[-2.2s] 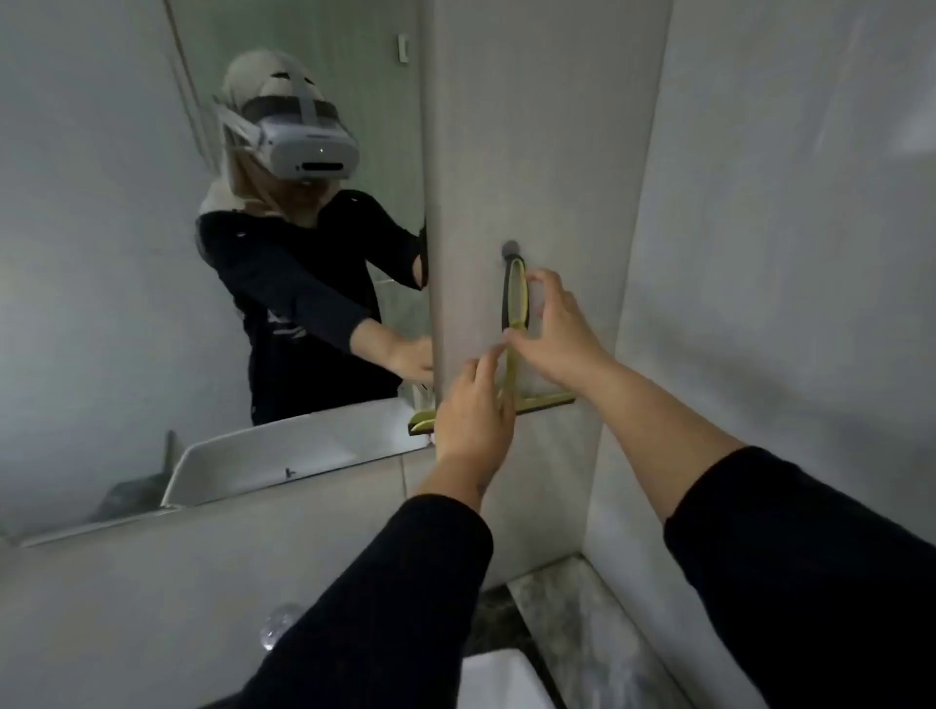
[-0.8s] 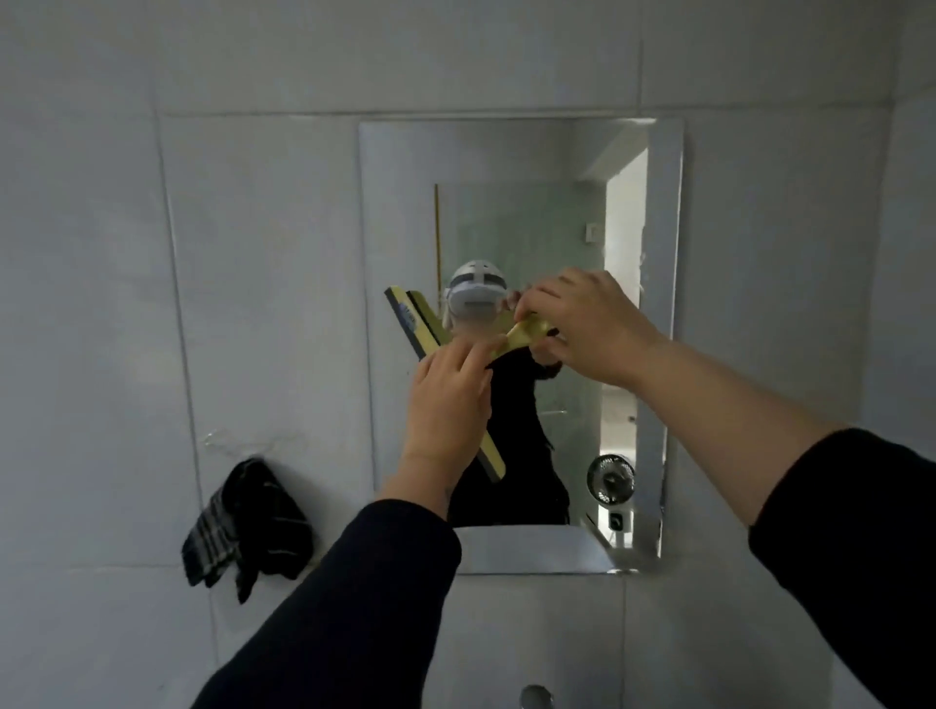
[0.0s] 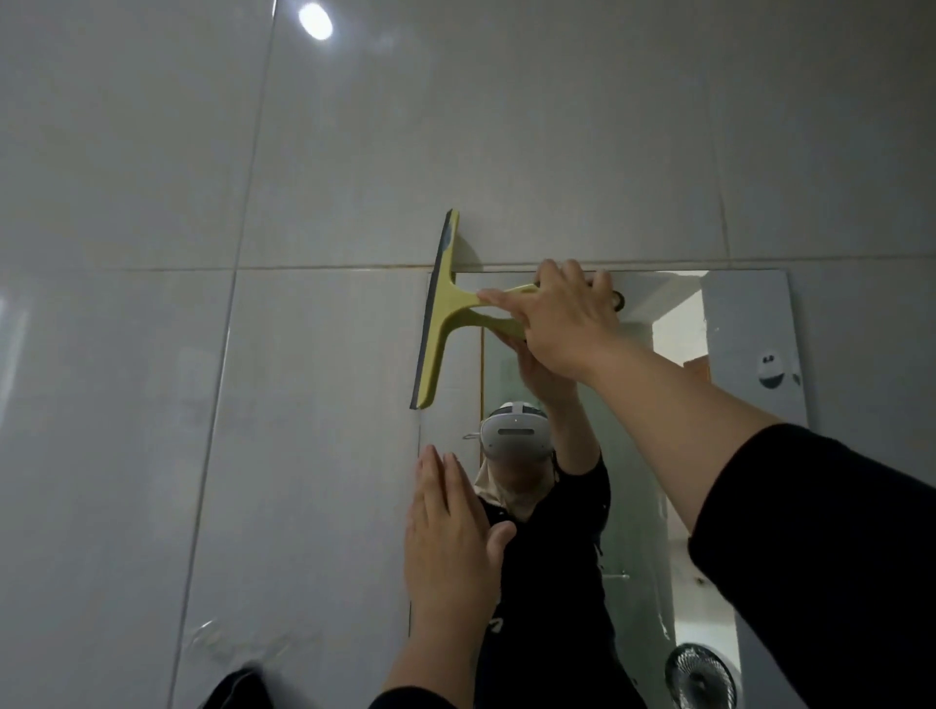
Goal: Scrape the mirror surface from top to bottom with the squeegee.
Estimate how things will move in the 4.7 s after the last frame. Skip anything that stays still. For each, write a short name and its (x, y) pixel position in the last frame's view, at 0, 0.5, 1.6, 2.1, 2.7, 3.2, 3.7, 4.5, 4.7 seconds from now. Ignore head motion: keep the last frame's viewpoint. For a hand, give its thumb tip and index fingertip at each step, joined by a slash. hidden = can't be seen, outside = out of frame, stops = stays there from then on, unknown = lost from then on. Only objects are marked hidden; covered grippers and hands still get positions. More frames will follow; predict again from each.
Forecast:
yellow-green squeegee: (475, 298) (578, 304) (758, 325) (650, 365) (528, 381) (604, 399) (771, 405) (670, 494) (586, 501)
left hand: (513, 506)/(436, 444) (508, 509)/(435, 446) (511, 515)/(439, 447) (513, 513)/(439, 448) (511, 515)/(434, 451) (508, 523)/(430, 456) (505, 527)/(429, 458) (487, 523)/(423, 459) (466, 524)/(408, 462)
right hand: (511, 303)/(478, 275) (631, 309)/(583, 278) (766, 357)/(761, 314) (631, 397)/(651, 354) (548, 411)/(530, 367) (639, 425)/(598, 390) (798, 439)/(766, 398) (659, 534)/(669, 488) (574, 541)/(587, 490)

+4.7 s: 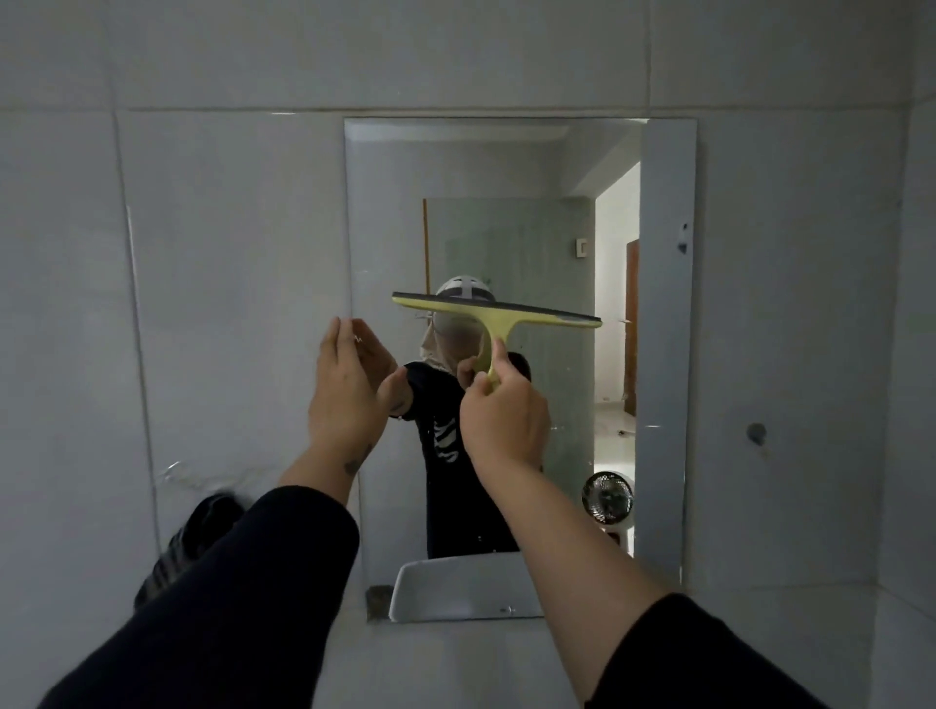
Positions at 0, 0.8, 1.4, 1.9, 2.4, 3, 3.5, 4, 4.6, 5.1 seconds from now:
yellow-green squeegee: (499, 335) (522, 347) (648, 368) (564, 409) (462, 449) (553, 444) (639, 450) (560, 501) (501, 562) (597, 569)
left hand: (398, 364)/(340, 314) (410, 406)/(361, 347) (440, 404)/(365, 350) (424, 384)/(369, 353) (407, 392)/(369, 354) (434, 444)/(384, 388) (432, 449)/(382, 388) (421, 441)/(383, 388) (428, 475)/(401, 417) (482, 578)/(475, 509)
right hand: (487, 367)/(501, 327) (560, 374)/(515, 340) (658, 406)/(643, 361) (554, 446)/(561, 403) (478, 493)/(458, 436) (590, 465)/(543, 430) (650, 485)/(635, 445) (549, 542)/(555, 498) (541, 611)/(497, 559) (632, 602)/(592, 555)

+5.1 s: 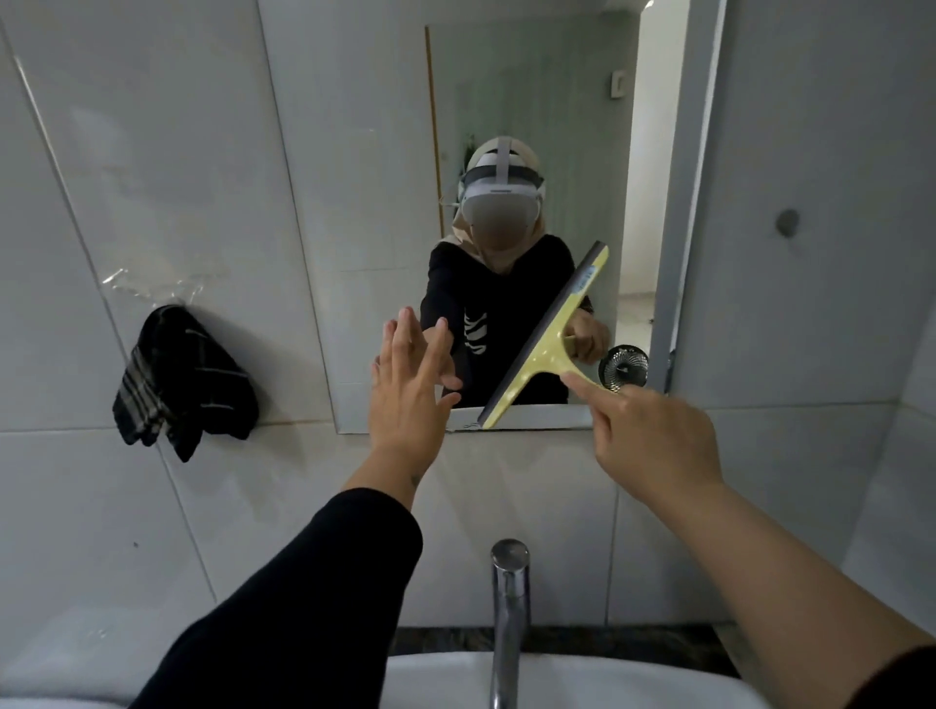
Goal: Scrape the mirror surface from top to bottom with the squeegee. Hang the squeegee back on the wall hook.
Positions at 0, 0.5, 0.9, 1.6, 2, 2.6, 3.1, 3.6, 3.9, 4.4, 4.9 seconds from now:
yellow-green squeegee: (566, 370) (627, 409) (621, 459) (493, 421) (586, 433) (637, 513) (764, 490) (786, 393) (825, 383) (797, 332) (788, 323)
left hand: (451, 392)/(440, 318) (446, 401)/(440, 320) (443, 399)/(442, 320) (412, 398)/(391, 323) (447, 395)/(390, 323) (447, 399)/(391, 331) (709, 534)/(729, 452) (754, 455)/(781, 377) (770, 495)/(807, 383) (735, 427)/(786, 330) (625, 394)/(647, 383)
right hand: (602, 401)/(562, 355) (636, 453)/(624, 400) (622, 503)/(616, 454) (528, 460)/(494, 412) (613, 477)/(587, 427) (645, 549)/(630, 503) (799, 529)/(779, 490) (830, 290)/(871, 270) (835, 276)/(874, 249) (762, 256)/(790, 230) (653, 334)/(649, 325)

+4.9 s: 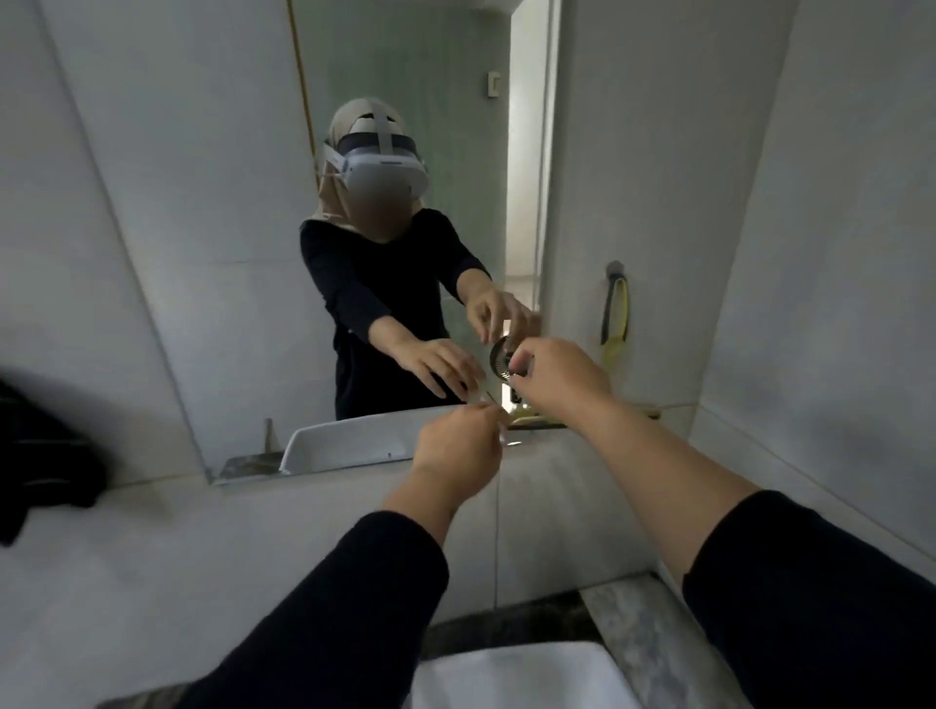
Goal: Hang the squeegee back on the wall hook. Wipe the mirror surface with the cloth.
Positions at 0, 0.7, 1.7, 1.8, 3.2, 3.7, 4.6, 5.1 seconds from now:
black plaid cloth: (44, 460) outside outside outside outside outside (452, 31) outside
left hand: (491, 428)/(510, 413) outside outside outside (184, 163)/(38, 6) (192, 166)/(32, 5) (195, 166)/(58, 17) (142, 216)/(27, 119)
right hand: (511, 374)/(509, 365) (32, 420)/(27, 414) outside outside outside outside outside (39, 1)/outside

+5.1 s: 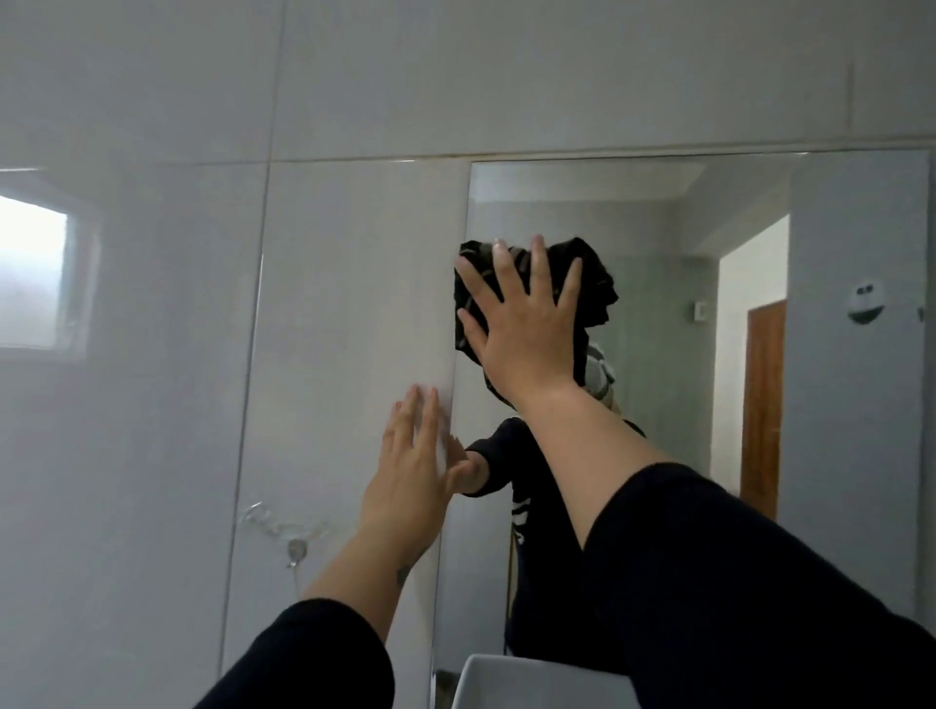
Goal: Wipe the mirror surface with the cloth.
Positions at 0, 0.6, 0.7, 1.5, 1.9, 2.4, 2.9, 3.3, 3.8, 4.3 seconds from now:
black plaid cloth: (529, 310) (630, 414) (680, 415) (821, 558) (582, 468) (524, 576) (774, 645) outside outside outside
left hand: (469, 451)/(425, 377) (474, 472)/(451, 387) (466, 476)/(447, 389) (453, 479)/(450, 389) (461, 488)/(440, 412) (453, 638)/(427, 550) (433, 642)/(428, 551) (444, 643)/(429, 554) (458, 640)/(433, 564) outside/(393, 649)
right hand: (465, 309)/(467, 259) (559, 420)/(558, 361) (607, 419)/(611, 360) (741, 529)/(768, 475) (507, 469)/(515, 410) (462, 602)/(455, 539) (690, 618)/(694, 555) outside/(828, 672) outside outside

